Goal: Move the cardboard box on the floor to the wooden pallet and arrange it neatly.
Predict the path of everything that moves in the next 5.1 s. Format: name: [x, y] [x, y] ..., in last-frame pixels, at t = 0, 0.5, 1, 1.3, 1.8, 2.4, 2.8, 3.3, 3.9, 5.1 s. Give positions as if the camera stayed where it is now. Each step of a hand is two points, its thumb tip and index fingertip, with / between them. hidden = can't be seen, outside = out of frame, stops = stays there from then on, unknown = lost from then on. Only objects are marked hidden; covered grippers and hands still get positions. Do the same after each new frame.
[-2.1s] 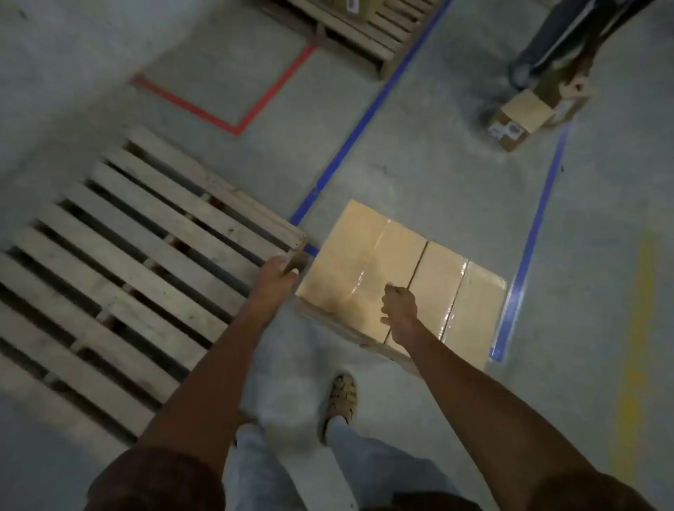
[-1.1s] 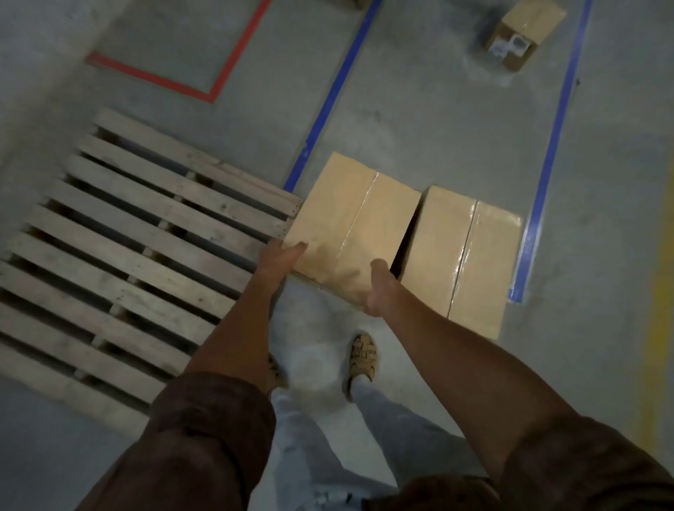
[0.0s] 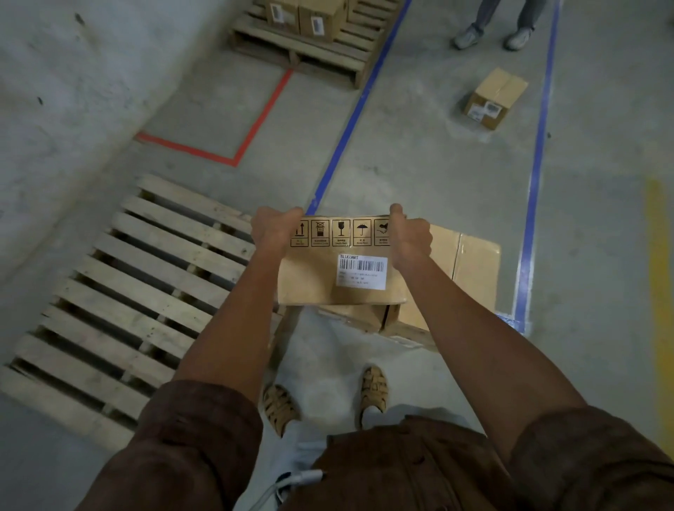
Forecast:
taped cardboard box with barcode labels: [341, 260] [195, 268] [57, 348] [108, 351] [144, 359] [150, 331] [168, 307] [153, 342] [123, 376] [141, 358]
left hand: [301, 208]/[289, 221] [105, 240]/[112, 256] outside [53, 378]/[54, 389] [150, 382]/[145, 400] [160, 342]/[158, 340] [184, 329]/[179, 321] [141, 369]/[150, 373] [111, 396]/[139, 399] [143, 374]/[135, 391]
right hand: [396, 205]/[398, 226] [206, 186]/[226, 207] [51, 279]/[69, 296] [118, 307]/[124, 317] [187, 335]/[183, 331] [171, 315]/[194, 324] [191, 287]/[194, 299] [184, 324]/[193, 324] [130, 359]/[152, 354] [149, 341]/[173, 338]

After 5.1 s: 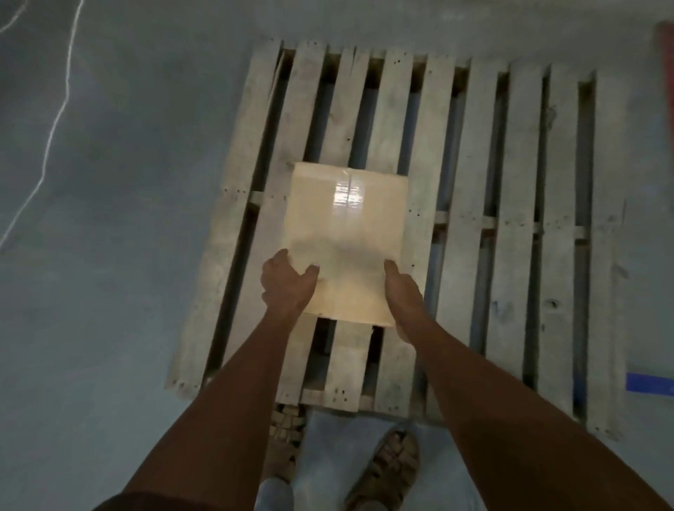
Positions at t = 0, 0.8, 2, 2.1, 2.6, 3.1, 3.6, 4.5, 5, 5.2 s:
taped cardboard box with barcode labels: [345, 242] [327, 238] [320, 236] [319, 225] [326, 202] [327, 178] [332, 140] [333, 136] [315, 141] [315, 141]
left hand: [321, 262]/[289, 252] [214, 174]/[270, 204] [186, 245]/[231, 257] [193, 225]/[229, 248] [250, 226]/[261, 222] [270, 214]/[265, 216] [267, 187]/[268, 186] [300, 200]/[285, 181] [381, 286]/[384, 291] [467, 363]/[468, 361]
right hand: [385, 252]/[389, 273] [447, 198]/[392, 229] [430, 248]/[386, 259] [427, 234]/[385, 241] [372, 234]/[374, 236] [356, 231]/[365, 226] [352, 214]/[350, 208] [364, 224]/[372, 214] [444, 305]/[439, 292] [507, 400]/[494, 380]

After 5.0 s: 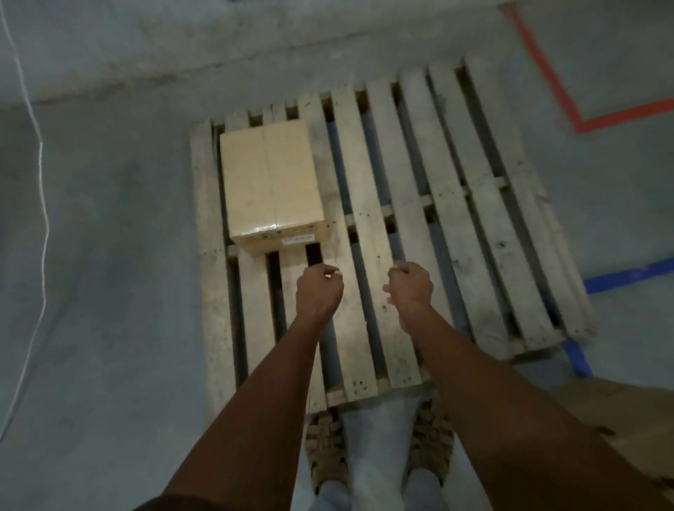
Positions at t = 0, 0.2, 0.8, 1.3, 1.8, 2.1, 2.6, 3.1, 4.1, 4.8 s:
taped cardboard box with barcode labels: hidden outside outside hidden hidden hidden hidden hidden [407, 253] [398, 257]
left hand: [338, 274]/[344, 277] [407, 300]/[411, 300] outside outside unknown
right hand: [394, 272]/[389, 265] [453, 318]/[444, 310] outside unknown

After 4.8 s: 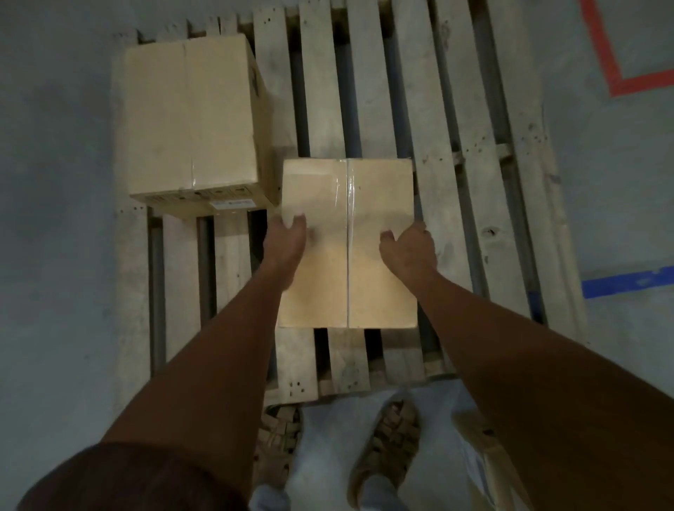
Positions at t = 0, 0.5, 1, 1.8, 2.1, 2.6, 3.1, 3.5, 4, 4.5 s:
taped cardboard box with barcode labels: [349, 242] [361, 229] [357, 218] [358, 262] [360, 258] [360, 249] [360, 209] [357, 193] [348, 166] [348, 181]
left hand: [303, 212]/[296, 217] [278, 123]/[283, 155] [268, 198]/[271, 210] [273, 274]/[291, 278] [275, 274]/[294, 276] [276, 260]/[291, 260] [255, 212]/[282, 215] [279, 212]/[280, 216] [318, 230]/[290, 221] [316, 236]/[292, 233]
right hand: [384, 229]/[409, 226] [466, 156]/[439, 179] [508, 184]/[449, 212] [487, 249]/[445, 271] [468, 243]/[438, 269] [468, 240]/[446, 260] [462, 181]/[449, 183] [419, 209]/[427, 217] [389, 216]/[418, 200] [390, 225]/[421, 210]

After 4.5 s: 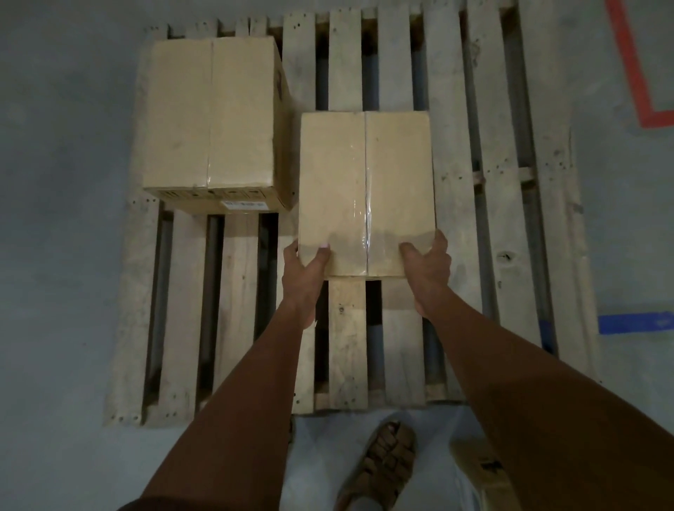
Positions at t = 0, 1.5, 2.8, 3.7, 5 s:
taped cardboard box with barcode labels: [366, 194] [428, 187] [386, 187] [354, 207] [362, 149]
left hand: [328, 246]/[303, 241] [413, 267]/[429, 237] [309, 177]/[306, 182] [313, 250]/[291, 259] [311, 196]/[284, 191]
right hand: [405, 242]/[437, 229] [480, 245]/[459, 250] [494, 187]/[468, 216] [432, 244]/[416, 271] [399, 209]/[406, 200]

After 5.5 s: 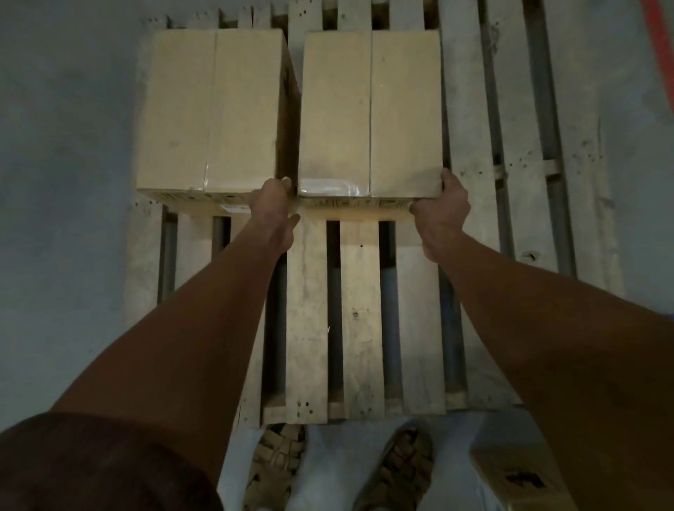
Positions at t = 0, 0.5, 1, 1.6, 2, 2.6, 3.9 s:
taped cardboard box with barcode labels: [371, 122] [366, 117] [363, 106] [346, 118] [342, 107] [347, 110] [347, 110]
left hand: [289, 185]/[282, 186] [306, 175]/[301, 179] [323, 166]/[303, 175] [310, 182]/[298, 185] [312, 178]/[302, 183] [329, 198]/[290, 172] outside
right hand: [413, 196]/[433, 172] [412, 187]/[429, 165] [422, 175]/[440, 143] [401, 185]/[422, 161] [399, 180]/[422, 154] [388, 205]/[432, 187] outside

